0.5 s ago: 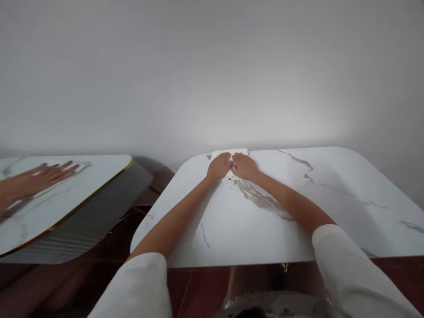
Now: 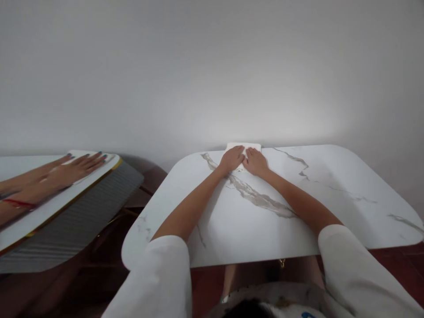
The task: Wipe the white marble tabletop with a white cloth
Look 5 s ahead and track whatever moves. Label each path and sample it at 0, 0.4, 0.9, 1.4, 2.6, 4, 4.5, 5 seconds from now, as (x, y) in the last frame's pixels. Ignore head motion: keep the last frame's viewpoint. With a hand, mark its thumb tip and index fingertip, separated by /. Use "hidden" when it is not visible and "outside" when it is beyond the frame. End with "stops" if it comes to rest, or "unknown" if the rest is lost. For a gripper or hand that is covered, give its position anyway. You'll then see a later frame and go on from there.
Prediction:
white cloth: (244, 155) (230, 196) (257, 204) (238, 159) (265, 227) (288, 172) (307, 225) (307, 171)
left hand: (242, 155)/(244, 148) (230, 195)/(233, 181) (259, 206)/(256, 190) (240, 158)/(242, 153) (270, 229)/(267, 205) (291, 172)/(290, 161) (316, 229)/(313, 202) (315, 169)/(314, 163)
right hand: (245, 158)/(246, 149) (233, 202)/(235, 184) (265, 212)/(260, 194) (244, 161)/(242, 152) (276, 238)/(267, 211) (295, 176)/(292, 164) (323, 233)/(312, 208) (322, 175)/(313, 162)

